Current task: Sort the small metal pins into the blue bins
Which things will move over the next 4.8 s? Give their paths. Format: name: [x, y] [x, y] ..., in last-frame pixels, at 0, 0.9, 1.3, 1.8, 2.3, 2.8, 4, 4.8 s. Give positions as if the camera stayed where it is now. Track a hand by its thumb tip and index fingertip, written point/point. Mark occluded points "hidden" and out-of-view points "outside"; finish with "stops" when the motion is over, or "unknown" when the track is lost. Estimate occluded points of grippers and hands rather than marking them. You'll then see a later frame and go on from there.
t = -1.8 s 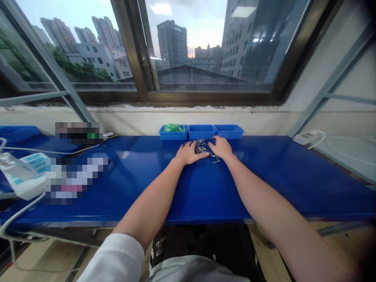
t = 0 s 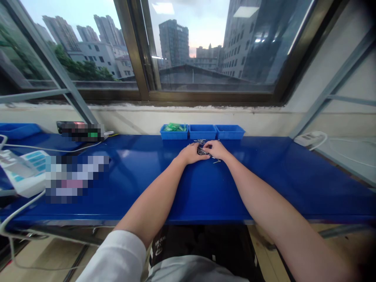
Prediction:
left hand: [210, 157]/[202, 146] [205, 145]/[202, 144] [200, 141]/[202, 145] [199, 141]/[200, 144] [197, 140]/[197, 137] [197, 142]/[194, 137] [208, 158]/[200, 142] [206, 155]/[199, 143]
right hand: [204, 150]/[203, 149] [204, 141]/[204, 146] [203, 139]/[206, 148] [203, 142]/[205, 142] [209, 138]/[207, 138] [216, 139]/[215, 132] [208, 160]/[213, 160] [211, 148]/[210, 141]

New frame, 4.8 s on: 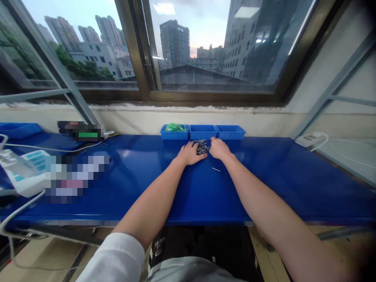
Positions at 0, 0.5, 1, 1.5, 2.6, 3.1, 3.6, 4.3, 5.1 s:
small metal pin: hidden hidden [200, 143] [200, 143] [203, 141] [217, 140] hidden hidden hidden
left hand: [207, 155]/[199, 143] [204, 145]/[201, 143] [199, 142]/[200, 146] [197, 144]/[201, 145] [197, 141]/[199, 139] [195, 142]/[196, 140] [198, 144]/[199, 142] stops
right hand: [212, 149]/[210, 141] [205, 144]/[201, 144] [202, 144]/[200, 144] [202, 146]/[200, 143] [206, 144]/[207, 142] [222, 137]/[218, 134] [210, 143]/[212, 129] [211, 144]/[213, 129] [218, 145]/[215, 140]

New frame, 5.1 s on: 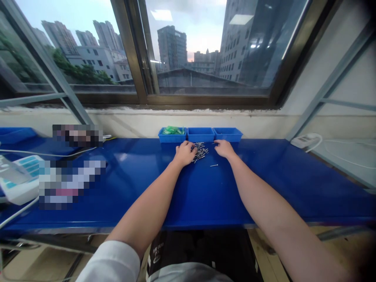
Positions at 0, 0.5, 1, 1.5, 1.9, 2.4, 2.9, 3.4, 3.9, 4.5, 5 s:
small metal pin: [214, 165] [215, 165] [207, 155] [200, 145] [199, 144] [201, 144] hidden hidden hidden hidden hidden
left hand: [196, 148]/[196, 147] [214, 166]/[213, 164] [196, 150]/[194, 152] [199, 144]/[198, 150] [198, 144]/[198, 148] [197, 145]/[198, 146] [190, 145]/[188, 141] [195, 146]/[191, 144] [198, 148]/[193, 146] [207, 160]/[200, 147] [207, 158]/[201, 149]
right hand: [216, 147]/[213, 142] [215, 146]/[214, 144] [211, 145]/[211, 146] [201, 148]/[203, 145] [199, 148]/[202, 144] [204, 145]/[203, 144] [208, 144]/[209, 133] [206, 146]/[209, 132] [206, 142]/[209, 133] [200, 150]/[201, 150] [202, 148]/[202, 150]

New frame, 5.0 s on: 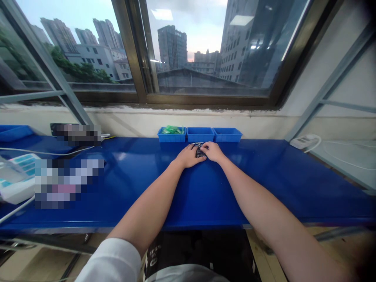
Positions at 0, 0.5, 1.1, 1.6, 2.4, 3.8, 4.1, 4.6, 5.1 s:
left hand: [206, 158]/[200, 149] [202, 150]/[201, 149] [199, 146]/[199, 147] [197, 145]/[198, 147] [199, 149]/[194, 142] [205, 156]/[198, 148] [205, 156]/[199, 148] [199, 143]/[199, 146] [197, 141]/[195, 150]
right hand: [202, 148]/[201, 150] [200, 143]/[202, 143] [201, 141]/[204, 149] [201, 141]/[202, 144] [208, 142]/[208, 134] [202, 149]/[203, 150] [203, 148]/[204, 150] [202, 142]/[202, 147] [198, 145]/[196, 144]

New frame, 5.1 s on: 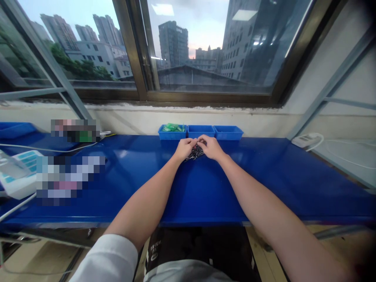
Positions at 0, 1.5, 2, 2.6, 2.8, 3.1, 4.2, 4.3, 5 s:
left hand: [197, 139]/[195, 148] [199, 145]/[191, 137] [205, 155]/[193, 142] [206, 156]/[195, 143] [206, 155]/[196, 143] [207, 155]/[197, 144] [200, 142]/[200, 146] [199, 142]/[200, 146] [198, 143]/[198, 143]
right hand: [198, 143]/[196, 142] [214, 139]/[216, 131] [213, 143]/[220, 132] [204, 150]/[205, 146] [204, 150]/[203, 149] [203, 148]/[202, 149] [205, 140]/[205, 139] [205, 140]/[205, 139] [204, 143]/[205, 142]

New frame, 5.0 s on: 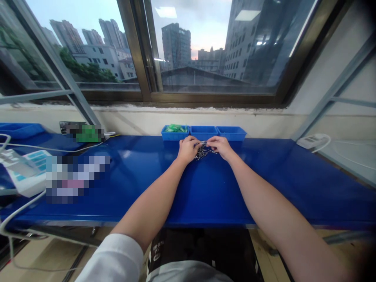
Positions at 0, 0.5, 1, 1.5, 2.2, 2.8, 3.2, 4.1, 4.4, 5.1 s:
small metal pin: [203, 142] [205, 142] [221, 133] hidden hidden hidden hidden hidden hidden hidden
left hand: [201, 143]/[201, 144] [200, 144]/[201, 142] [198, 142]/[194, 138] [199, 145]/[195, 142] [210, 157]/[200, 144] [209, 156]/[199, 145] [209, 156]/[199, 145] [209, 154]/[198, 143] [209, 154]/[200, 141] [201, 145]/[203, 147]
right hand: [207, 144]/[208, 143] [209, 142]/[208, 143] [222, 138]/[222, 133] [222, 142]/[224, 132] [215, 143]/[218, 134] [213, 152]/[208, 148] [214, 153]/[208, 149] [214, 145]/[209, 139] [212, 144]/[206, 141] [204, 147]/[202, 146]

